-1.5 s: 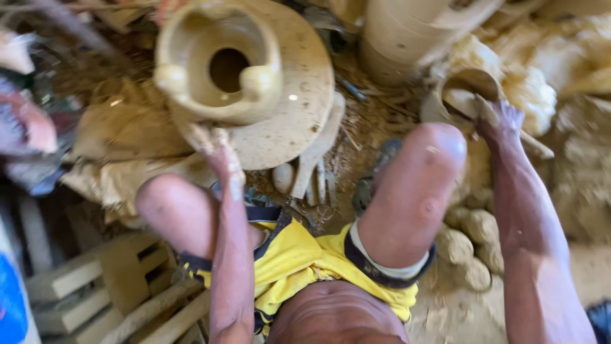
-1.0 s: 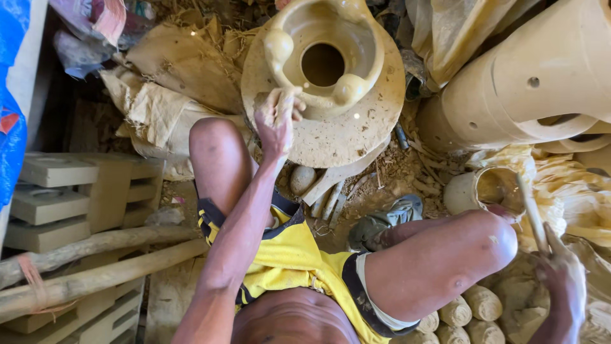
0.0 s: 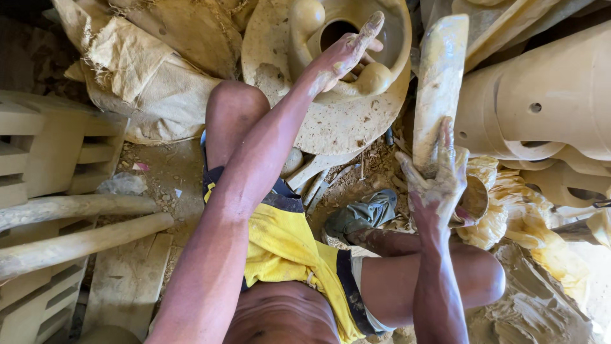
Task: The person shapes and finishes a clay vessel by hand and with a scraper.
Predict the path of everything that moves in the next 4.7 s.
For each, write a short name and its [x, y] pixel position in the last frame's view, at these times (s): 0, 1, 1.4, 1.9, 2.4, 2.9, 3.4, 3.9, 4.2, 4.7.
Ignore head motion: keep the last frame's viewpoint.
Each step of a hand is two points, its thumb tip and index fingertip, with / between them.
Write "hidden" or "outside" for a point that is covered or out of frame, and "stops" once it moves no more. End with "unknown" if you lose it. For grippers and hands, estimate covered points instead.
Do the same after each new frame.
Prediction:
wooden paddle scraper: [437, 110] [396, 119] [404, 106] [409, 111] [537, 164] [400, 103] [583, 172] [464, 204] [461, 201] [509, 225]
clay vessel with three knobs: [347, 38] [342, 39] [345, 37] [346, 41] [357, 37] [357, 37] [350, 28] [326, 35] [329, 43] [323, 52]
round pottery turntable: [325, 69] [325, 69] [325, 69] [325, 69] [325, 69] [326, 69] [330, 65] [315, 67] [319, 71] [310, 72]
left hand: [375, 39]/[379, 49] [369, 41]/[376, 41] [368, 40]/[379, 54] [371, 45]/[373, 41] outside [256, 90]/[236, 90] [263, 95]/[250, 97] [270, 121]/[253, 121] [260, 114]/[244, 119] [257, 122]/[239, 127]
right hand: [397, 158]/[441, 121] [388, 163]/[408, 117] [394, 153]/[412, 115] [398, 163]/[424, 118] [484, 199]/[551, 168] [388, 147]/[405, 111] [496, 210]/[526, 193] [462, 210]/[465, 208] [457, 215]/[464, 211] [473, 256]/[483, 254]

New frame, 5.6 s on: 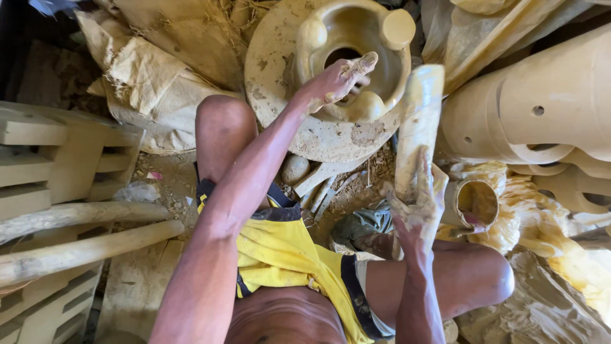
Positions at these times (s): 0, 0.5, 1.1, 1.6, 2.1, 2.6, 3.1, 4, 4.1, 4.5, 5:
wooden paddle scraper: [416, 139] [403, 132] [399, 131] [382, 135] [381, 134] [560, 243] [438, 154] [478, 154] [546, 243] [499, 231] [474, 215]
clay vessel with three knobs: [351, 59] [353, 58] [353, 62] [353, 60] [354, 61] [350, 61] [344, 56] [339, 65] [339, 65] [328, 50] [345, 59]
left hand: [361, 75]/[364, 67] [368, 68]/[376, 81] [362, 88]/[373, 84] [368, 81]/[374, 86] [367, 84]/[374, 86] [242, 2]/[267, 8] [265, 107]/[248, 102] [267, 128]/[257, 128] [265, 125]/[255, 125] [266, 116]/[252, 115] [283, 140]/[269, 139]
right hand: [380, 188]/[419, 148] [385, 178]/[409, 139] [380, 180]/[399, 140] [379, 182]/[392, 141] [381, 181]/[388, 138] [490, 269]/[519, 267] [416, 221]/[445, 195] [477, 242]/[527, 244] [504, 288]/[537, 313] [488, 270]/[503, 243] [474, 226]/[480, 222]

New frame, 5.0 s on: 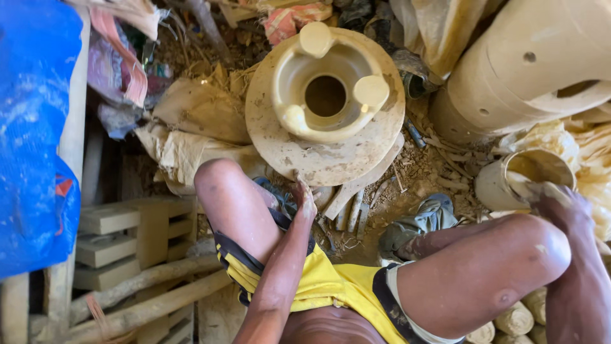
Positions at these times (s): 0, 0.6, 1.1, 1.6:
wooden paddle scraper: [527, 187] [496, 167] [446, 133] [381, 146]
clay vessel with three knobs: [327, 86] [328, 83] [333, 82] [312, 85]
round pottery turntable: [325, 107] [319, 108] [322, 110] [311, 112]
left hand: [300, 173]/[290, 176] [292, 169]/[281, 177] [288, 165]/[276, 174] [276, 146]/[250, 150]
right hand: [531, 200]/[539, 193] [586, 237]/outside [410, 185]/[460, 128] [363, 185]/[391, 133]

